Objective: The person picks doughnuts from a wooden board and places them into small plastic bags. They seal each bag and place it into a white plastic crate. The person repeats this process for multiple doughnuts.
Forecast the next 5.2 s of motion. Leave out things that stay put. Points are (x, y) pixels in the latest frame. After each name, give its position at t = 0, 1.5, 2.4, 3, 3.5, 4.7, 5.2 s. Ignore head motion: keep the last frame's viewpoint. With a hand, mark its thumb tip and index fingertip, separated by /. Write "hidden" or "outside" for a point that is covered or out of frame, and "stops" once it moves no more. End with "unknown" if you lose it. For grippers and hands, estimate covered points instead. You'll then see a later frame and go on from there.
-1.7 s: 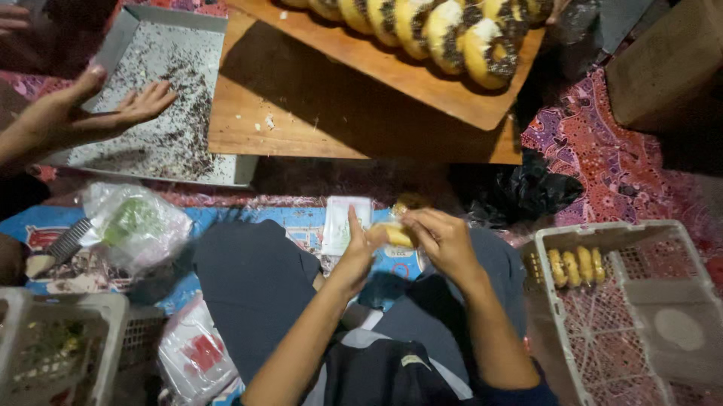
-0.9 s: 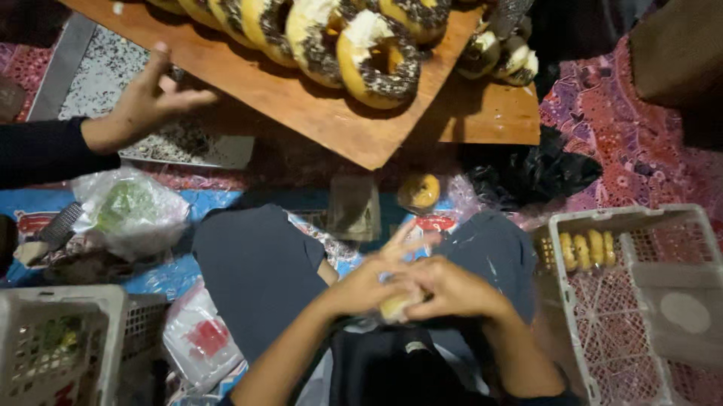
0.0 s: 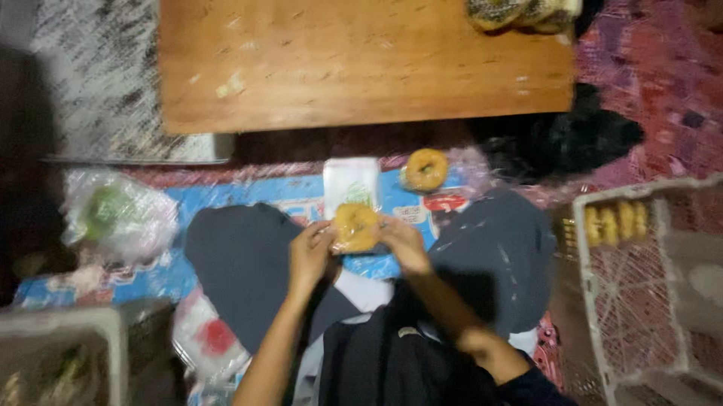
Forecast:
bagged doughnut: (356, 228) (603, 279) stops
sprinkled doughnut: hidden outside outside outside outside (366, 181) (395, 217)
small clear bag with green logo: hidden hidden hidden hidden (305, 184) (336, 166) (391, 217)
left hand: (329, 231)/(331, 224) (336, 204)/(338, 195) (308, 192)/(312, 186) (344, 225)/(328, 177) (278, 187)/(304, 184) (337, 159)/(339, 146) (366, 210)/(372, 195)
right hand: (378, 228)/(377, 218) (415, 213)/(410, 215) (457, 152)/(468, 143) (352, 191)/(348, 176) (317, 246)/(290, 203) (353, 207)/(431, 113) (403, 187)/(400, 177)

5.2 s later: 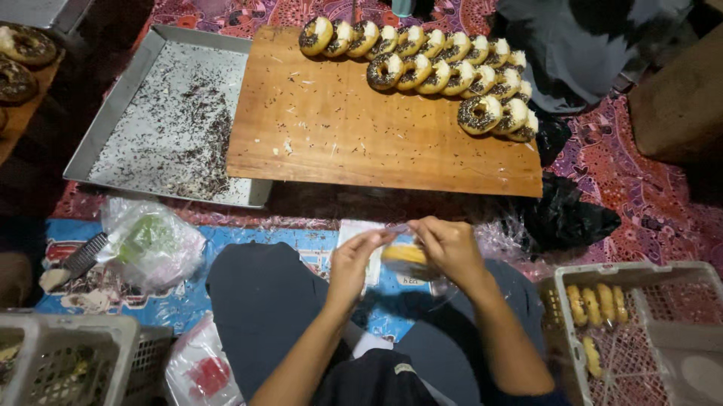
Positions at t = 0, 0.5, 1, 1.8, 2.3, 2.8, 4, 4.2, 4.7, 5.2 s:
sprinkled doughnut: (406, 257) (404, 291) (381, 306) (274, 280) (417, 245) stops
sprinkled doughnut: (385, 71) (385, 71) (385, 71) (385, 71) (385, 71) (385, 71) (385, 71) (385, 71) (383, 183) (392, 223)
small clear bag with green logo: (403, 253) (404, 290) (377, 306) (272, 278) (414, 242) stops
small clear bag with green logo: hidden hidden hidden hidden (358, 260) (363, 252) (332, 208) (296, 179) (327, 174) (380, 209)
left hand: (384, 246)/(389, 236) (397, 279)/(395, 237) (356, 262)/(379, 230) (260, 293)/(257, 291) (348, 267)/(348, 223) (358, 244)/(325, 219) (299, 192)/(323, 190) (269, 170)/(290, 165) (303, 166)/(325, 161) (377, 209)/(381, 202)
right hand: (415, 229)/(413, 222) (418, 280)/(417, 260) (384, 317)/(375, 290) (297, 275)/(303, 271) (380, 236)/(373, 216) (355, 234)/(357, 231) (346, 234)/(334, 213) (374, 107)/(395, 52) (378, 202)/(422, 127) (388, 253)/(455, 185)

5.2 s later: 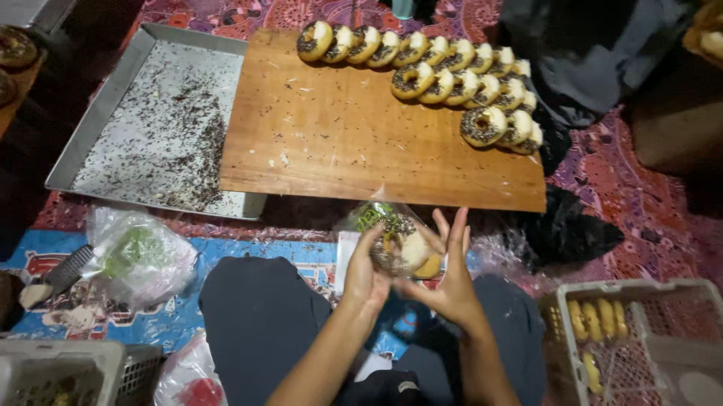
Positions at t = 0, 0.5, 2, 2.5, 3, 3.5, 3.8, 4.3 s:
sprinkled doughnut: (398, 245) (405, 274) (291, 293) (332, 305) (433, 254) stops
small clear bag with green logo: (386, 231) (411, 279) (289, 293) (332, 304) (433, 254) stops
small clear bag with green logo: hidden hidden hidden (355, 261) (355, 261) (365, 273) (365, 272) (344, 188)
left hand: (382, 229)/(385, 221) (406, 268)/(387, 241) (269, 310)/(267, 308) (315, 328)/(315, 321) (346, 288)/(343, 245) (346, 260)/(348, 239) (348, 262)/(349, 236) (313, 182)/(330, 180)
right hand: (395, 279)/(467, 208) (429, 261)/(427, 253) (322, 286)/(317, 285) (361, 299)/(355, 291) (377, 257)/(374, 241) (351, 253)/(355, 250) (348, 263)/(352, 265) (456, 182)/(485, 122)

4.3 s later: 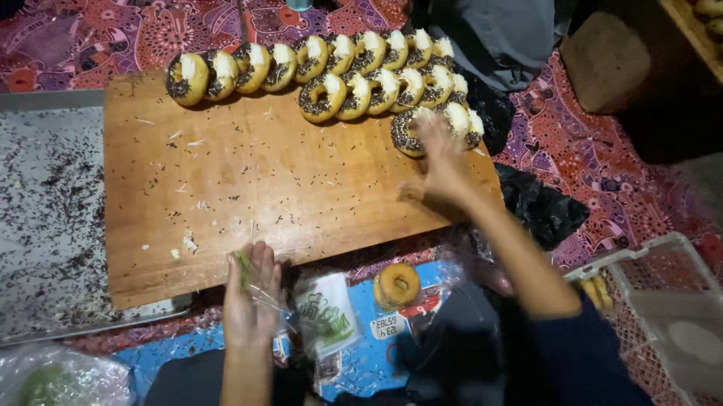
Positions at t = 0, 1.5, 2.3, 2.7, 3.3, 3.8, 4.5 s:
sprinkled doughnut: (387, 293) (387, 293) (387, 293) (387, 293) (387, 293) (496, 330) (698, 398)
sprinkled doughnut: (399, 284) (399, 284) (399, 284) (399, 284) (399, 284) (510, 319) (717, 383)
sprinkled doughnut: (415, 132) (358, 289) outside outside (263, 374) (375, 290) (686, 366)
small clear bag with green logo: (260, 288) outside outside outside outside (364, 305) outside
left hand: (236, 266)/(260, 250) (349, 312)/(352, 299) outside outside outside (353, 314)/(347, 301) outside
right hand: (405, 207)/(417, 135) (364, 377)/(420, 288) (419, 395)/(413, 381) outside (288, 374)/(290, 374) (374, 299)/(376, 295) outside

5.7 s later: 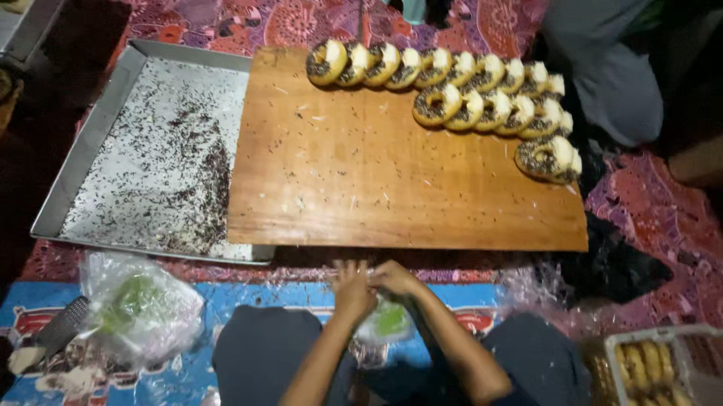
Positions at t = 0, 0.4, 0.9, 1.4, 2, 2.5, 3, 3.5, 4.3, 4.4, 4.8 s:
sprinkled doughnut: (436, 105) (436, 105) (388, 121) (437, 286) (409, 292) (446, 377) (381, 350) (323, 326) (456, 289) stops
small clear bag with green logo: (384, 314) (257, 259) (252, 264) (387, 273) (413, 304) (460, 395) outside (322, 332) (456, 289) stops
left hand: (373, 297)/(351, 263) (242, 264)/(260, 254) (233, 263)/(254, 249) (350, 254)/(377, 234) (405, 300)/(417, 287) (436, 355)/(443, 338) outside (297, 357)/(296, 352) (377, 325)/(356, 277) (377, 327)/(358, 274) (368, 308)/(339, 276)
right hand: (372, 280)/(373, 286) (342, 177)/(349, 136) (377, 136)/(376, 47) (430, 328)/(525, 258) (506, 332)/(538, 296) (478, 356)/(471, 336) outside/(472, 388) (356, 318)/(349, 320) (420, 279)/(419, 260) (387, 287)/(383, 273) (395, 315)/(384, 309)

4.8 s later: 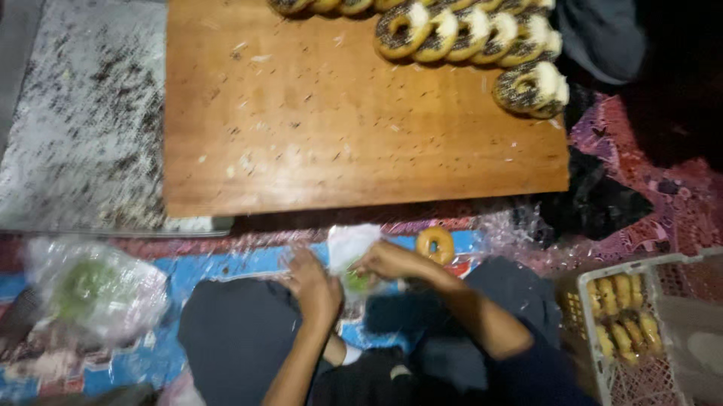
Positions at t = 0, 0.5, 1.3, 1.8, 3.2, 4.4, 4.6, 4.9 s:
sprinkled doughnut: (528, 88) (515, 81) (417, 250) (443, 353) (273, 340) (444, 240) stops
small clear bag with green logo: (357, 274) (366, 223) (415, 248) (444, 343) (273, 340) (444, 240) stops
small clear bag with green logo: hidden hidden hidden hidden (357, 268) (362, 273) (364, 256) (338, 237)
left hand: (342, 274)/(307, 245) (337, 201)/(358, 195) (418, 253)/(414, 237) (433, 334)/(440, 320) (261, 375)/(255, 368) (344, 276)/(318, 236) (332, 253)/(323, 241) (321, 227)/(337, 218)
right hand: (370, 279)/(359, 274) (505, 116)/(565, 29) (435, 313)/(531, 239) (476, 334)/(471, 311) (306, 333)/(307, 329) (356, 266)/(359, 263) (400, 257)/(392, 214) (518, 120)/(596, 57)

